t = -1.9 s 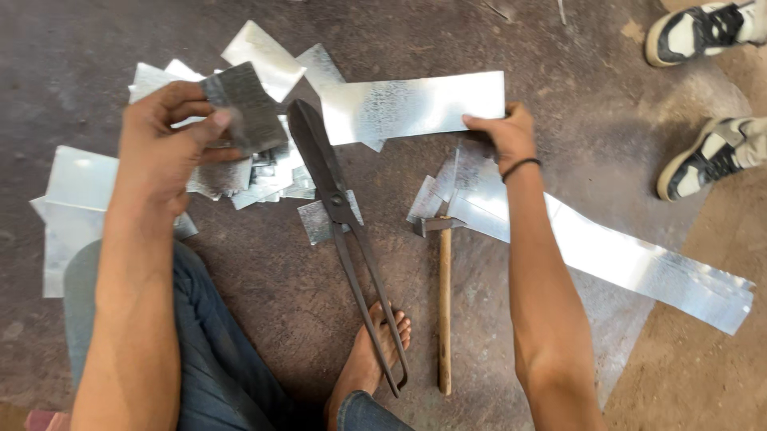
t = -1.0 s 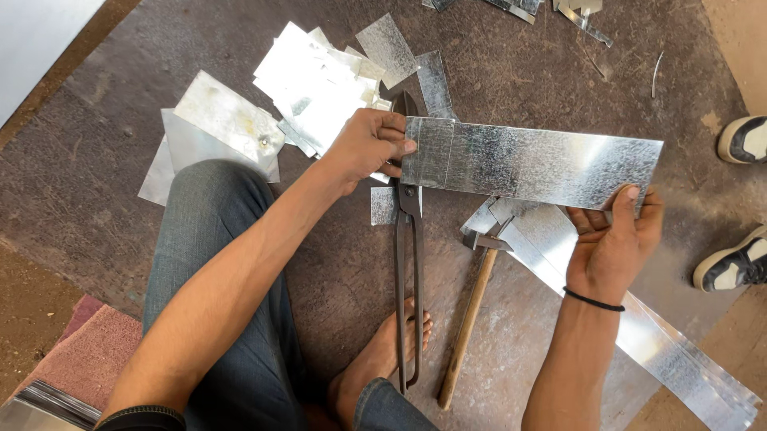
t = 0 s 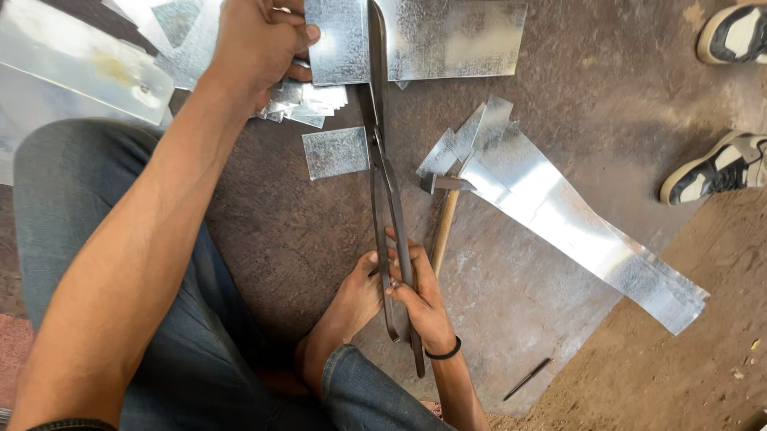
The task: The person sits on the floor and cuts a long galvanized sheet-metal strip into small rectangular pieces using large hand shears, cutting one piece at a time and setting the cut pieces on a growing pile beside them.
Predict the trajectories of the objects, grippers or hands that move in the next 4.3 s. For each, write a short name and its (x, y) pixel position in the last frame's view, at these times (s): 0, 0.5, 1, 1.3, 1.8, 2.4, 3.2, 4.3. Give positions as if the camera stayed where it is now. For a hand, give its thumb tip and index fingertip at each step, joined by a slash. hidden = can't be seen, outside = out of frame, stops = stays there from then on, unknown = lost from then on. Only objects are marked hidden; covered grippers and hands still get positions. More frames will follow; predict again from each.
large iron hand shears: (385, 174) (381, 175) (368, 174) (344, 164) (344, 164) (344, 164) (379, 165) (367, 181)
shorter galvanized metal strip: (419, 38) (425, 56) (422, 65) (424, 50) (458, 35) (453, 93) (393, 33) hidden
small rectangular metal template piece: (338, 41) (342, 59) (335, 62) (223, 42) (202, 3) (359, 85) (330, 38) hidden
left hand: (318, 32)/(314, 17) (325, 41)/(314, 42) (310, 36)/(312, 33) (200, 14)/outside outside (341, 72)/(336, 56) (305, 1)/(303, 14) unknown
right hand: (392, 289)/(388, 250) (380, 250)/(383, 237) (366, 236)/(378, 235) (419, 156)/(444, 151) (532, 27)/(534, 24) (531, 118)/(535, 111) (387, 293)/(387, 238) (365, 232)/(374, 240)

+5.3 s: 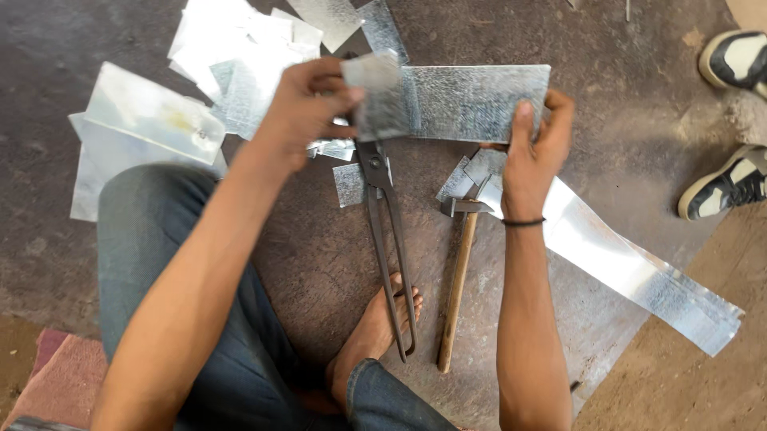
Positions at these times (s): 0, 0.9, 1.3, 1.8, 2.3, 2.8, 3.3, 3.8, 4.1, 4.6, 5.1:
large iron hand shears: (379, 192) (382, 190) (404, 198) (408, 198) (404, 197) (374, 200) stops
shorter galvanized metal strip: (473, 103) (364, 37) (400, 60) (413, 83) (418, 81) (418, 81) (417, 85) (395, 83) (394, 96) stops
small rectangular metal template piece: (376, 96) (322, 48) (356, 66) (365, 86) (364, 85) (286, 85) (291, 78) (359, 87) (368, 101) (369, 101) (374, 103)
small cut metal rectangle: hidden hidden hidden hidden (366, 90) (288, 94) (291, 102) hidden hidden hidden hidden
left hand: (359, 92)/(349, 65) (298, 23)/(287, 22) (335, 43)/(328, 39) (352, 75)/(350, 66) (351, 76)/(347, 75) (273, 68)/(262, 45) (273, 69)/(262, 44) (336, 79)/(336, 68) (351, 92)/(349, 81) (355, 99)/(352, 83) (358, 111)/(350, 82)
right hand: (521, 100)/(530, 92) (373, 280)/(393, 258) (417, 304)/(412, 266) (410, 286)/(415, 253) (399, 248)/(401, 260) (409, 191)/(425, 187) (407, 100)/(451, 72) (422, 93)/(418, 74) (403, 120)/(422, 80) (381, 147)/(431, 82) (385, 146)/(435, 87)

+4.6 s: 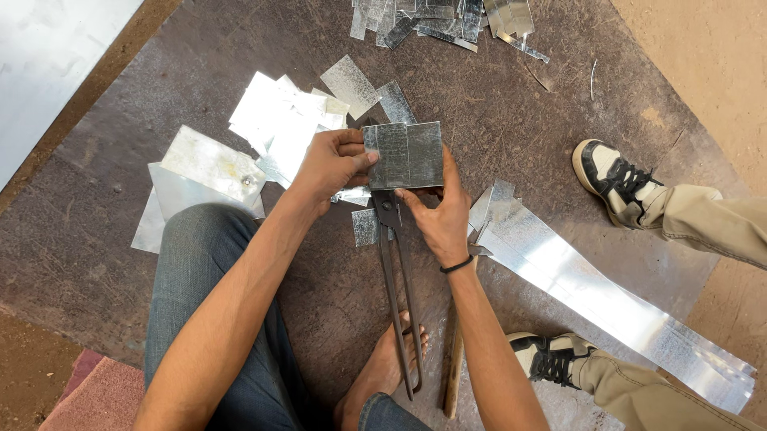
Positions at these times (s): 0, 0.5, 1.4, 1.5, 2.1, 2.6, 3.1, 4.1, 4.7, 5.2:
large iron hand shears: (389, 233) (389, 233) (389, 233) (389, 233) (406, 244) (413, 242) (402, 247) (395, 245) stops
shorter galvanized metal strip: (407, 156) (410, 157) (413, 168) (411, 160) (351, 92) (390, 144) (403, 149) stops
long galvanized metal strip: (614, 302) (614, 302) (614, 302) (614, 302) (614, 302) (614, 302) (614, 302) (618, 309) (626, 300) (616, 259)
small rectangular metal template piece: (386, 157) (390, 158) (392, 167) (389, 159) (333, 96) (374, 145) (370, 150) (296, 142) (302, 154) (304, 148)
left hand: (376, 155)/(372, 143) (378, 164)/(370, 142) (379, 168)/(378, 152) (372, 157)/(370, 136) (327, 103)/(321, 85) (364, 148)/(364, 137) (362, 152)/(362, 143) (313, 171)/(287, 123) (294, 147)/(287, 123) (294, 141)/(285, 117)
right hand: (396, 193)/(438, 142) (399, 192)/(441, 146) (406, 200)/(432, 173) (400, 205)/(433, 180) (408, 301)/(403, 266) (411, 296)/(407, 257) (396, 268)/(400, 292) (509, 247)/(538, 216) (480, 214)/(476, 227) (429, 214)/(436, 230)

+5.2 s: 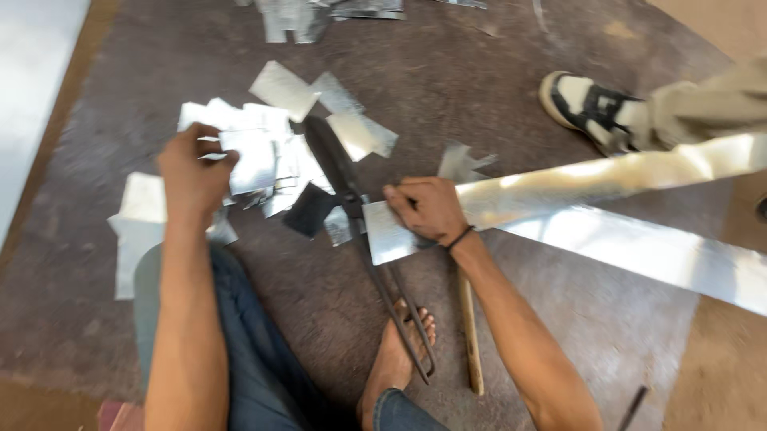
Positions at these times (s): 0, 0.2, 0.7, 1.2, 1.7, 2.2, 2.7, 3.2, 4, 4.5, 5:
large iron hand shears: (361, 233) (361, 233) (361, 233) (361, 233) (361, 233) (361, 233) (361, 233) (361, 233) (365, 236) (384, 239) (387, 257)
long galvanized metal strip: (575, 183) (564, 186) (554, 183) (516, 169) (499, 178) (491, 178) (498, 153) (494, 156) (506, 151) (529, 94) (521, 97)
small rectangular metal template piece: (248, 160) (255, 160) (290, 157) (279, 157) (299, 225) (308, 230) (288, 230) (332, 216) (332, 210) (322, 126) (323, 137)
left hand: (236, 156)/(220, 135) (245, 156)/(231, 138) (277, 155)/(265, 141) (267, 159)/(257, 144) (289, 223)/(282, 212) (303, 227)/(299, 217) (275, 231)/(268, 223) (320, 214)/(316, 209) (321, 208)/(320, 194) (310, 120)/(302, 101) (311, 135)/(306, 125)
right hand: (387, 191)/(402, 206) (385, 190)/(404, 206) (377, 188)/(396, 205) (342, 187)/(368, 203) (347, 196)/(352, 178) (378, 253)/(383, 182) (393, 223)/(369, 171) (366, 243)/(367, 195) (358, 281)/(379, 256) (407, 324)/(398, 283) (407, 336)/(400, 291)

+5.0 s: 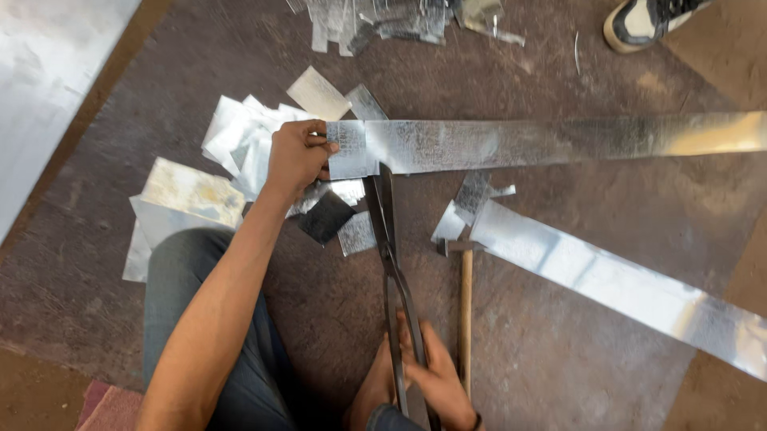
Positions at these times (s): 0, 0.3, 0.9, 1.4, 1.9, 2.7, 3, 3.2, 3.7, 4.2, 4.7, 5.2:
large iron hand shears: (394, 278) (396, 266) (392, 267) (370, 256) (370, 256) (374, 267) (379, 269) (377, 268) (393, 264) (390, 274) (397, 259) (397, 253)
long galvanized metal strip: (551, 140) (549, 152) (554, 155) (563, 155) (544, 150) (503, 181) (513, 182) (517, 179) (533, 136) (530, 131) (536, 144) (531, 143)
small rectangular metal template piece: (348, 150) (354, 168) (351, 175) (292, 159) (297, 162) (317, 225) (340, 224) (340, 222) (335, 141) (339, 139) (353, 165) (354, 170)
small cut metal rectangle: hidden hidden (353, 176) (300, 166) (300, 174) (299, 174) (299, 174) (299, 174) hidden hidden hidden hidden
left hand: (336, 146)/(333, 135) (346, 165)/(344, 151) (344, 173)/(342, 160) (284, 159)/(281, 137) (284, 170)/(281, 156) (310, 228)/(307, 220) (329, 227)/(326, 217) (329, 224)/(326, 214) (323, 146)/(319, 122) (327, 139)/(330, 122) (343, 164)/(339, 152) (344, 173)/(343, 159)
right hand: (403, 360)/(402, 313) (403, 339)/(393, 292) (383, 290)/(382, 306) (385, 273)/(398, 264) (400, 198)/(404, 138) (365, 302)/(394, 268) (369, 299)/(399, 263) (370, 299)/(399, 263) (401, 321)/(414, 302) (401, 351)/(393, 316) (404, 315)/(398, 272) (400, 307)/(398, 270)

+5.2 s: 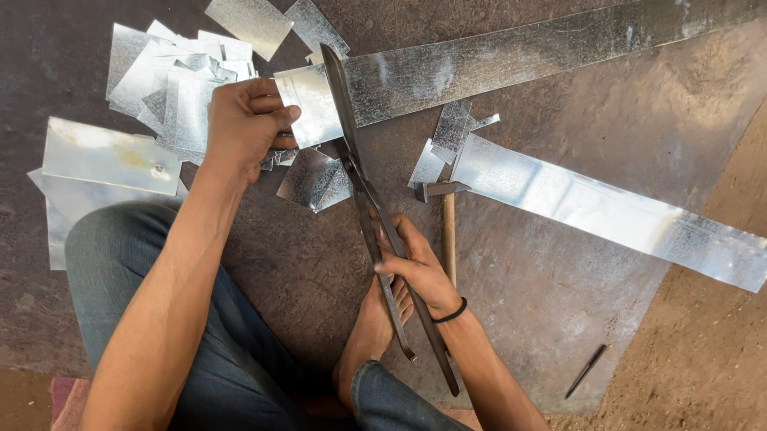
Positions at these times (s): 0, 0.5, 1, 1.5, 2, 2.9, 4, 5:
large iron hand shears: (369, 204) (358, 209) (352, 207) (347, 208) (347, 208) (347, 208) (371, 218) (365, 199)
long galvanized metal strip: (521, 54) (477, 68) (521, 55) (509, 56) (499, 77) (525, 77) (512, 15) (491, 37)
small rectangular metal template piece: (308, 107) (302, 113) (275, 98) (189, 102) (268, 174) (298, 177) (278, 59) (298, 89)
left hand: (296, 112)/(292, 93) (292, 120)/(282, 104) (261, 106)/(253, 84) (169, 101)/(158, 83) (253, 175)/(254, 166) (286, 181)/(286, 168) (264, 61)/(260, 38) (286, 88)/(287, 78)
right hand: (378, 262)/(372, 221) (358, 244)/(363, 252) (351, 246)/(370, 249) (364, 137)/(364, 47) (307, 160)/(314, 104) (319, 211)/(313, 174) (395, 307)/(383, 254) (373, 258)/(369, 224)

